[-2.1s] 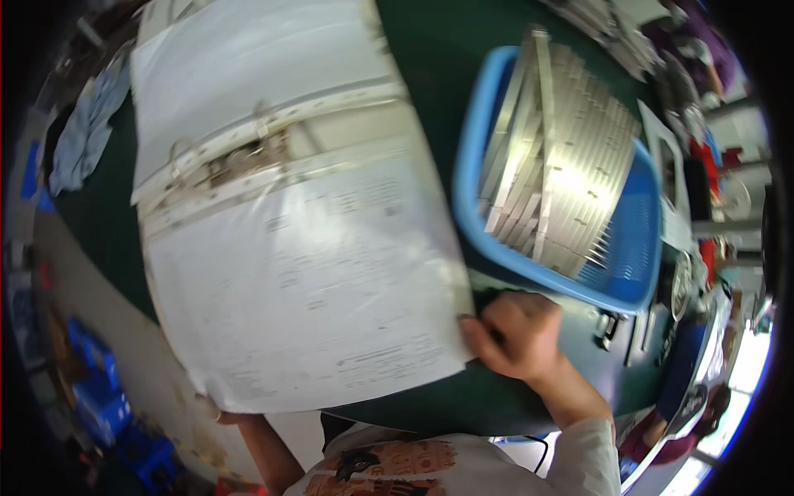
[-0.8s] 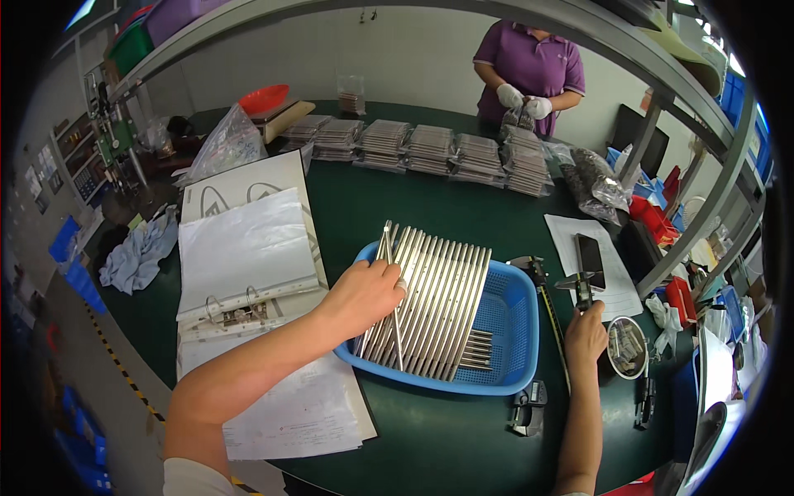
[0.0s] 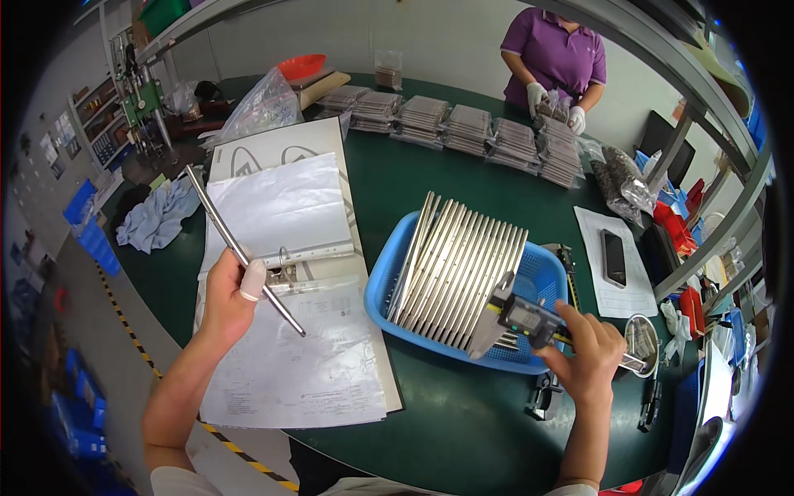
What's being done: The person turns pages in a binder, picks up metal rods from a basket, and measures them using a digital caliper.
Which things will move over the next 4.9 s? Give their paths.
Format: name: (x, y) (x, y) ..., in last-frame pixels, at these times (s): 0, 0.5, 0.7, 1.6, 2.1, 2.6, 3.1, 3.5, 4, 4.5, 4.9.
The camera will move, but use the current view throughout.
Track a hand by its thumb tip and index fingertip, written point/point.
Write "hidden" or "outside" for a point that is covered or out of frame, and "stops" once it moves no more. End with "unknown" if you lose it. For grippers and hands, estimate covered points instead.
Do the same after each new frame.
small digital caliper: (536, 322) (488, 350) (484, 327) (492, 359) (467, 377) (462, 384) (464, 392) (463, 396) stops
metal rod: (243, 258) (281, 327) (249, 331) (297, 363) (307, 371) (306, 378) (307, 387) (308, 388) (306, 388) (301, 399) (298, 398)
left hand: (264, 266)/(258, 268) (289, 340)/(269, 343) (269, 344)/(254, 347) (336, 352)/(353, 368) (342, 370)/(355, 377) (346, 379)/(342, 389) (346, 389)/(348, 396) (346, 390)/(349, 398) (344, 387)/(353, 398) (342, 399)/(346, 403) (353, 397)/(348, 401)
right hand: (536, 343)/(568, 304) (481, 367)/(537, 339) (478, 356)/(535, 331) (498, 375)/(520, 337) (483, 384)/(491, 351) (475, 390)/(483, 352) (474, 396)/(491, 361) (471, 400)/(498, 365) (468, 401)/(493, 368) stops

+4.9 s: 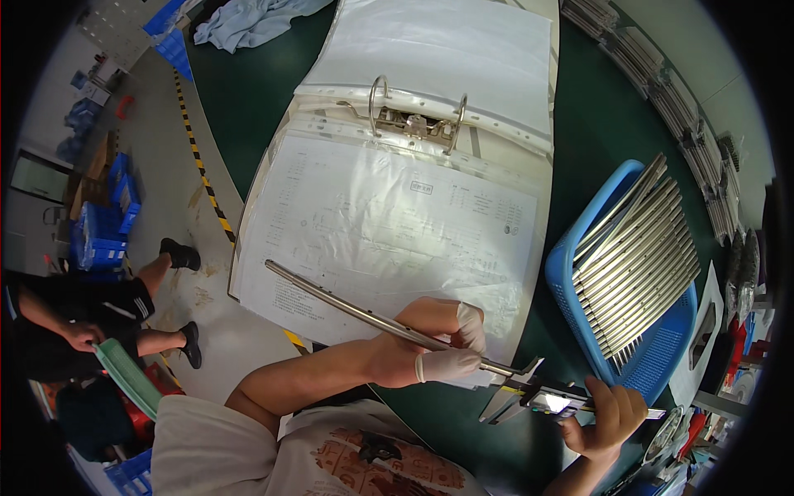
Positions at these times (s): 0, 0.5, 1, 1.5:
small digital caliper: (555, 401) (554, 397) (539, 394) (539, 391)
metal rod: (390, 327) (379, 294) (664, 192) (612, 200)
left hand: (473, 366)/(458, 361) (442, 316)/(430, 327) (621, 256)/(601, 253) (587, 215)/(569, 202)
right hand: (561, 411)/(597, 387) (567, 407)/(589, 387) (556, 405)/(579, 395) (559, 403)/(580, 393)

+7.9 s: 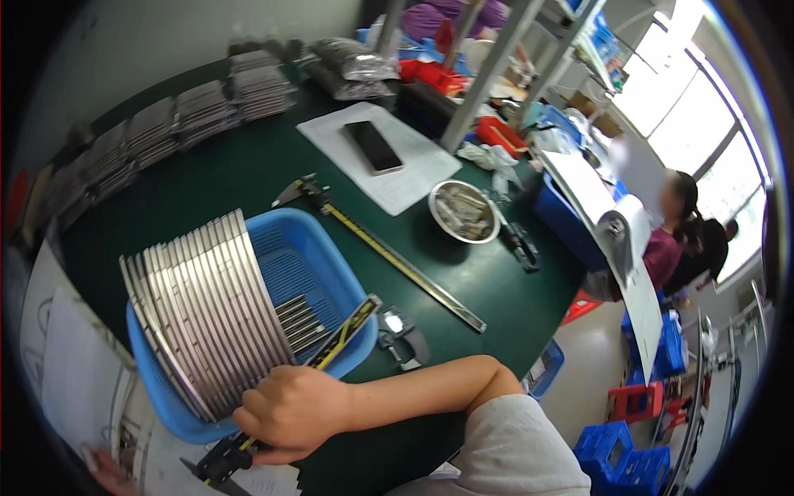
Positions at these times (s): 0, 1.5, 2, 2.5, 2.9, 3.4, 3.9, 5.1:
small digital caliper: (248, 440) (330, 392) (327, 388) (326, 389) (323, 391) (326, 391) (330, 387) (332, 386)
left hand: (76, 444)/(82, 442) (79, 423)/(95, 422) stops
right hand: (261, 455)/(268, 419) (324, 413)/(334, 348) (322, 416)/(335, 346) (322, 419)/(333, 346) (319, 423)/(332, 349) (323, 428)/(336, 351) (328, 425)/(339, 346) (328, 422)/(337, 343)

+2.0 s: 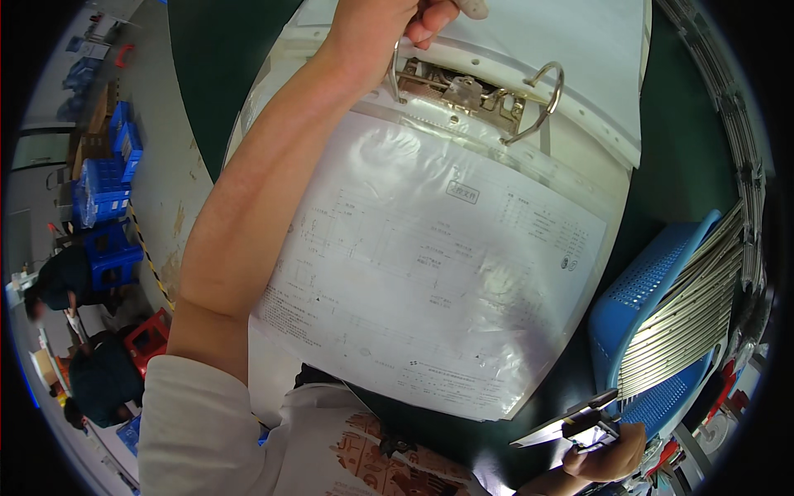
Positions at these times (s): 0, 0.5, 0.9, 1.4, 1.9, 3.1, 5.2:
small digital caliper: (589, 430) (590, 433) (591, 433) (591, 436) (593, 438) (593, 440) (579, 388)
left hand: outside/(458, 8) outside/(461, 9) outside/(456, 5) outside/(454, 4) outside/(460, 2) outside/(461, 2) outside/(397, 15)
right hand: (576, 446)/(619, 430) (574, 448)/(620, 431) (573, 448)/(619, 431) (566, 451)/(616, 434) (567, 452)/(619, 434) (571, 454)/(621, 433) (562, 404)/(591, 413)

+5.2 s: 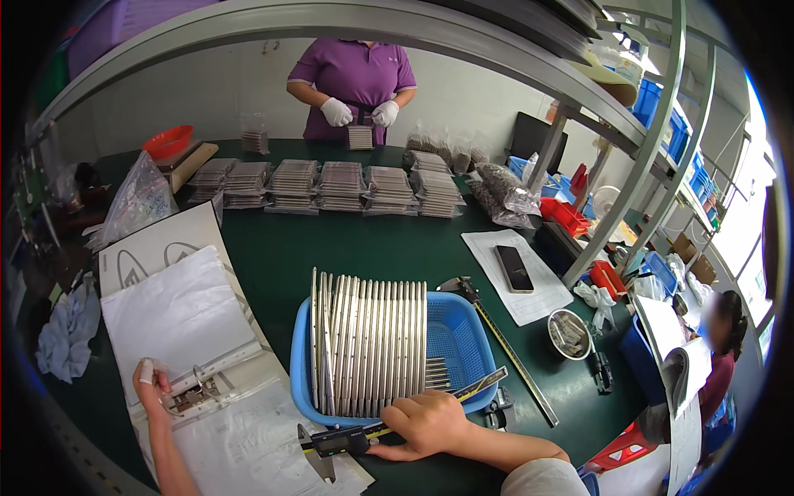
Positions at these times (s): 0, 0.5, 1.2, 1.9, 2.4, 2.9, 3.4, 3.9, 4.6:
small digital caliper: (366, 434) (371, 435) (378, 436) (361, 435) (362, 426) (364, 422) (356, 429) (413, 409) (412, 386)
metal rod: hidden hidden hidden hidden (406, 340) (398, 336) (260, 289) (192, 330) (211, 341)
left hand: (142, 363)/(157, 375) (146, 359)/(161, 371) (161, 366)/(178, 375) (328, 334)/(321, 335) (416, 352)/(381, 343) (391, 342)/(370, 344) (238, 276)/(253, 282) (166, 310)/(195, 324) (191, 325)/(216, 337)

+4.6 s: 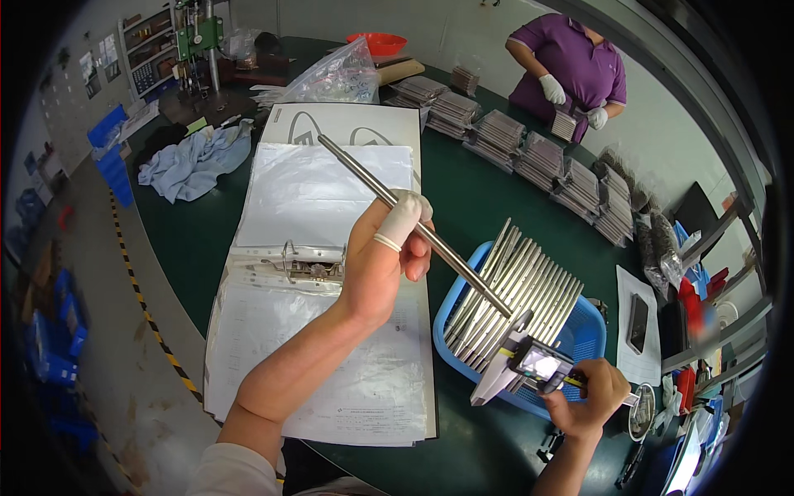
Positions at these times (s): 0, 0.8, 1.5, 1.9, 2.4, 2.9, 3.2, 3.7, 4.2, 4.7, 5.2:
small digital caliper: (543, 368) (527, 378) (511, 382) (573, 368) (556, 390) (551, 389) (547, 388) (546, 391) (540, 384) (508, 402) (508, 394)
metal rod: (419, 226) (484, 304) (471, 305) (447, 283) (450, 290) (452, 292) (446, 292) (447, 297) (445, 290) (493, 291) (477, 283)
left hand: (409, 200)/(424, 225) (478, 292)/(491, 302) (512, 338)/(512, 348) (493, 306)/(498, 311) (493, 311)/(494, 321) (498, 313)/(499, 325) (495, 316)/(498, 326) (496, 320)/(499, 333) (491, 313)/(495, 326) (501, 332)/(482, 338) (496, 331)/(465, 328)
right hand: (537, 389)/(581, 379) (545, 395)/(551, 378) (525, 390)/(536, 373) (566, 394)/(592, 388) (561, 406)/(585, 385) (555, 405)/(581, 378) (548, 404)/(577, 377) (547, 404)/(578, 385) (544, 399)/(572, 381) (512, 415)/(537, 395) (511, 408)/(533, 391)

